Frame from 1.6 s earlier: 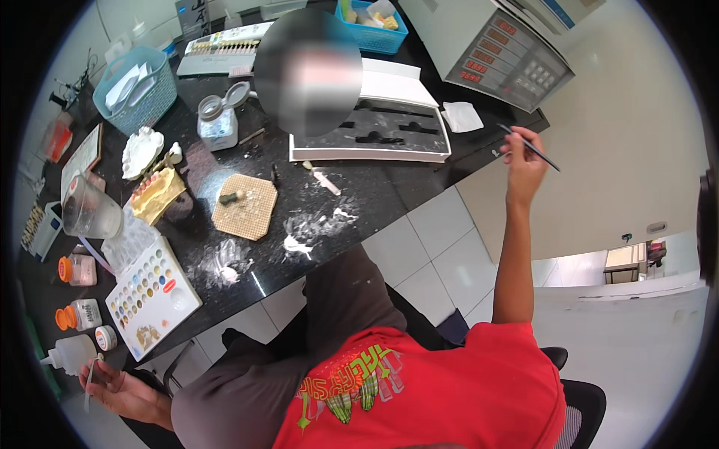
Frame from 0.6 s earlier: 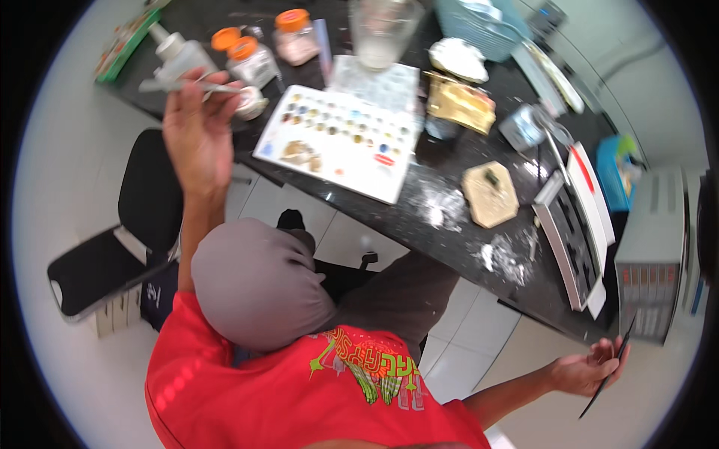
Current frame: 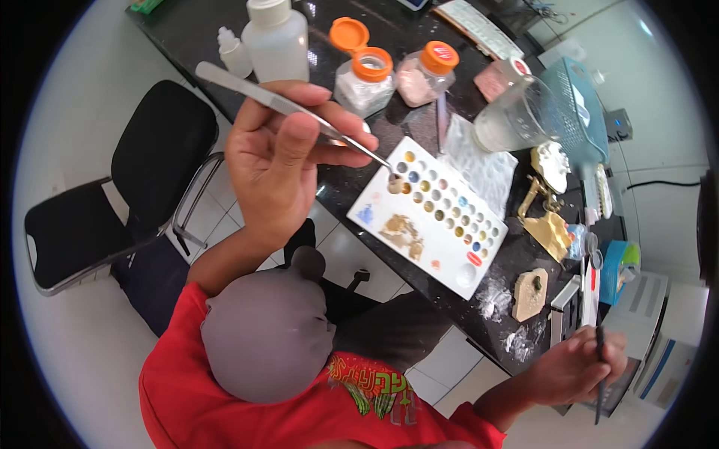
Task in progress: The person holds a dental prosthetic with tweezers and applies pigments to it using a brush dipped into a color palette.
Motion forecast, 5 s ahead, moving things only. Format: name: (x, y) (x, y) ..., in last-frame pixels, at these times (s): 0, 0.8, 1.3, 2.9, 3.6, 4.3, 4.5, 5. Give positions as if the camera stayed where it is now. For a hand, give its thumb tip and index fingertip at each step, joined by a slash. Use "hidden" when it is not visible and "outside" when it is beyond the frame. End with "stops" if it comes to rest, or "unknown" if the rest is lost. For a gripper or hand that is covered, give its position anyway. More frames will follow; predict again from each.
curved metal tweezers: (301, 112) (285, 130) (274, 159) (273, 156) (274, 156) (270, 155) (272, 156) (277, 146)
black fine-tipped brush: (600, 359) (445, 304) (442, 296) (438, 294) (438, 292) (441, 295) stops
small beige dental crown: (395, 184) (383, 203) (385, 198) (382, 198) (381, 198) (379, 201) stops
left hand: (290, 118)/(316, 87) (306, 154)/(320, 103) (314, 202)/(319, 129) (311, 202)/(321, 129) (309, 199)/(320, 126) (314, 204)/(319, 131) (314, 198)/(316, 126) (317, 194)/(318, 119)
right hand: (605, 373)/(605, 345) (423, 306)/(450, 293) (421, 294)/(449, 281) (417, 293)/(440, 279) (419, 292)/(444, 277) (420, 296)/(444, 281) stops

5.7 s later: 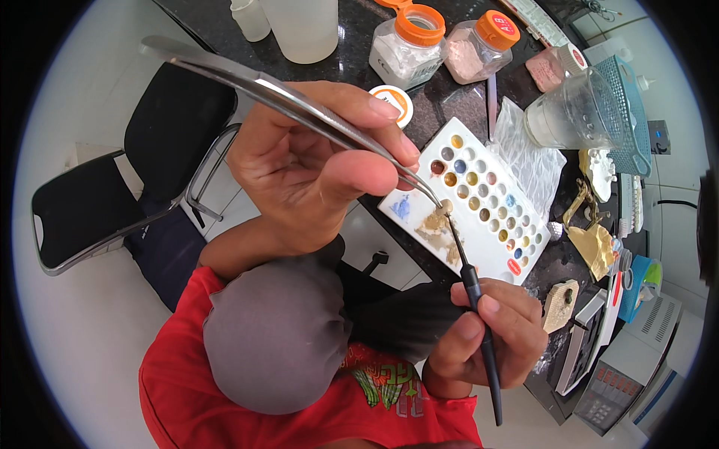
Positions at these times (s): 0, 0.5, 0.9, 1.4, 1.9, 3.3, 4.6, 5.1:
curved metal tweezers: (312, 114) (311, 114) (314, 116) (324, 111) (323, 111) (305, 95) (339, 131) (327, 129)
black fine-tipped brush: (480, 312) (473, 313) (471, 314) (481, 314) (479, 315) (578, 318) (576, 291) (578, 317)
small beige dental crown: (445, 208) (445, 208) (446, 207) (448, 210) (444, 210) (440, 186) (432, 195) (412, 191)
left hand: (367, 196)/(368, 89) (365, 189)/(366, 89) (364, 183)/(366, 87) (332, 147)/(363, 75) (330, 149)/(366, 67) (308, 110)/(330, 63) (311, 139)/(304, 69) (290, 130)/(289, 64)
right hand: (457, 305)/(488, 297) (453, 305)/(483, 296) (456, 308)/(484, 300) (457, 308)/(494, 303) (460, 308)/(493, 302) (585, 337)/(591, 297) (558, 274)/(567, 266) (573, 309)/(580, 302)

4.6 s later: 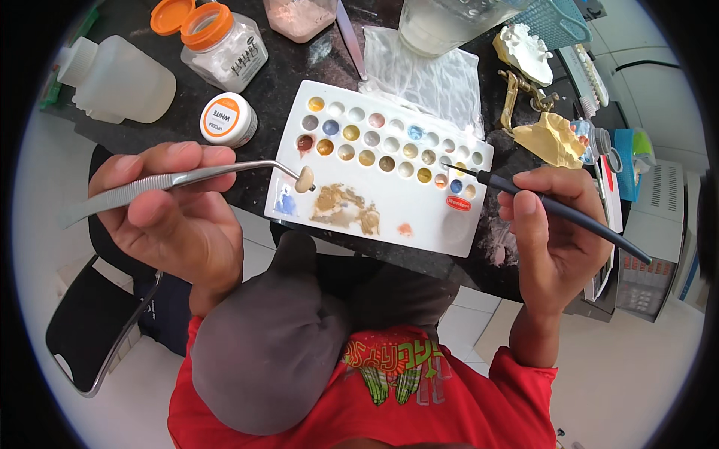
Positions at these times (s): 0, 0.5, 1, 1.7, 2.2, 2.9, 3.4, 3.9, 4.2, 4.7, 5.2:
curved metal tweezers: (178, 180) (176, 180) (176, 180) (170, 185) (180, 182) (158, 186) stops
black fine-tipped brush: (550, 205) (564, 237) (546, 263) (543, 265) (555, 300) (421, 291) (419, 292) (424, 287) (422, 288) (428, 285) (421, 283)
small beige dental crown: (304, 180) (294, 183) (290, 183) (290, 190) (326, 183) (305, 192) (304, 193) stops
left hand: (140, 215)/(135, 144) (127, 216)/(128, 144) (135, 231)/(127, 154) (133, 239)/(120, 158) (158, 222)/(141, 144) (160, 215)/(152, 138) (158, 216)/(153, 137) (153, 220)/(152, 135) (155, 223)/(150, 137) (156, 226)/(148, 144) unknown
right hand: (520, 194)/(527, 180) (554, 229)/(561, 217) (528, 255)/(534, 242) (529, 257)/(536, 243) (525, 327)/(564, 295) (389, 311)/(441, 294) (403, 319)/(446, 290) (396, 306)/(445, 289) (393, 306)/(444, 290) (403, 306)/(445, 289) (394, 304)/(442, 283)

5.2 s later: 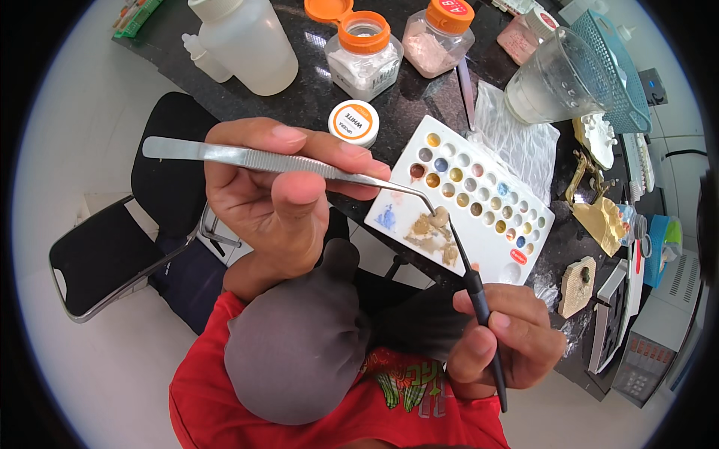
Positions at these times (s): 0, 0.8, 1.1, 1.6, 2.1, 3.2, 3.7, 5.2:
curved metal tweezers: (292, 163) (294, 163) (295, 162) (293, 164) (290, 162) (291, 162) (288, 161) (368, 164)
black fine-tipped brush: (483, 312) (482, 317) (478, 316) (475, 319) (470, 319) (474, 323) (470, 339) (547, 341)
small beige dental crown: (439, 217) (439, 217) (439, 218) (439, 219) (437, 219) (438, 222) (440, 214) (477, 242)
right hand: (455, 325)/(500, 315) (457, 329)/(499, 323) (463, 343)/(503, 320) (459, 340)/(496, 323) (446, 328)/(486, 325) (451, 332)/(486, 326) (456, 342)/(477, 338) (536, 320)/(547, 312)

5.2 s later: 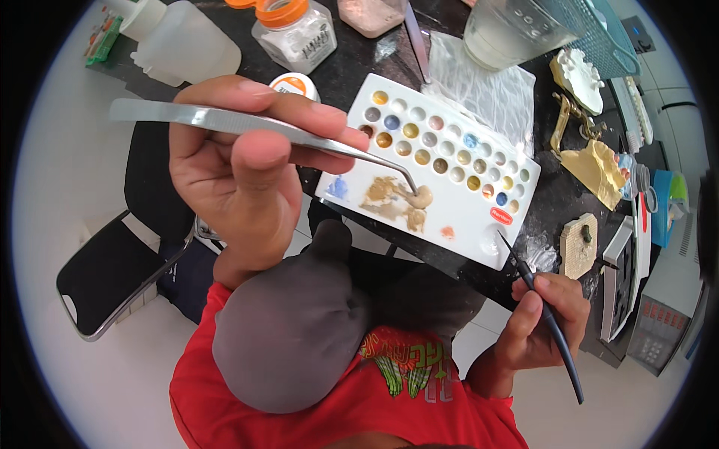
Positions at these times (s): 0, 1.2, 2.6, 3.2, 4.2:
curved metal tweezers: (275, 130) (254, 123) (267, 97) (262, 92) (266, 127)
black fine-tipped brush: (546, 312) (509, 287) (460, 305) (456, 305) (588, 292)
small beige dental crown: (420, 198) (415, 157) (363, 227) (361, 226) (363, 219)
left hand: (244, 155)/(260, 67) (251, 139)/(266, 46) (232, 105)/(289, 24) (229, 105)/(287, 21) (224, 97)/(265, 22)
right hand: (532, 288)/(544, 279) (475, 303)/(521, 288) (444, 330)/(474, 314) (441, 327)/(475, 315) (586, 322)/(603, 279)

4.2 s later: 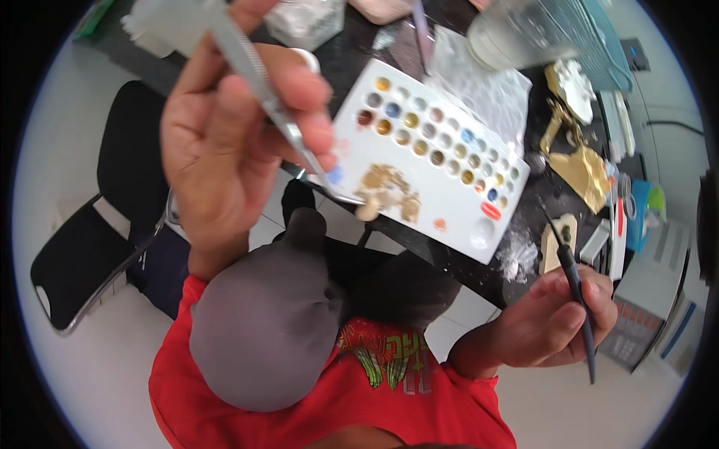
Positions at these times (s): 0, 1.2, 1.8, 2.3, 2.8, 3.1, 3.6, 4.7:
curved metal tweezers: (270, 101) (239, 131) (232, 127) (239, 125) (224, 130) (223, 129) (222, 130) (217, 134)
black fine-tipped brush: (576, 290) (550, 301) (533, 302) (534, 304) (532, 303) (530, 305) (530, 304) (545, 308)
small beige dental crown: (367, 209) (340, 220) (328, 215) (335, 214) (322, 221) (322, 221) (321, 222) (310, 221)
left hand: (236, 58)/outside (238, 91)/outside (191, 86)/(265, 5) (240, 87)/outside (188, 90)/(261, 6) (185, 89)/(259, 5) (185, 89)/(257, 8) (187, 91)/(249, 35)
right hand: (575, 317)/(589, 279) (542, 303)/(558, 282) (523, 303)/(537, 286) (523, 303)/(537, 286) (520, 300)/(533, 285) (520, 303)/(534, 286) (520, 303)/(533, 287) (532, 316)/(556, 295)

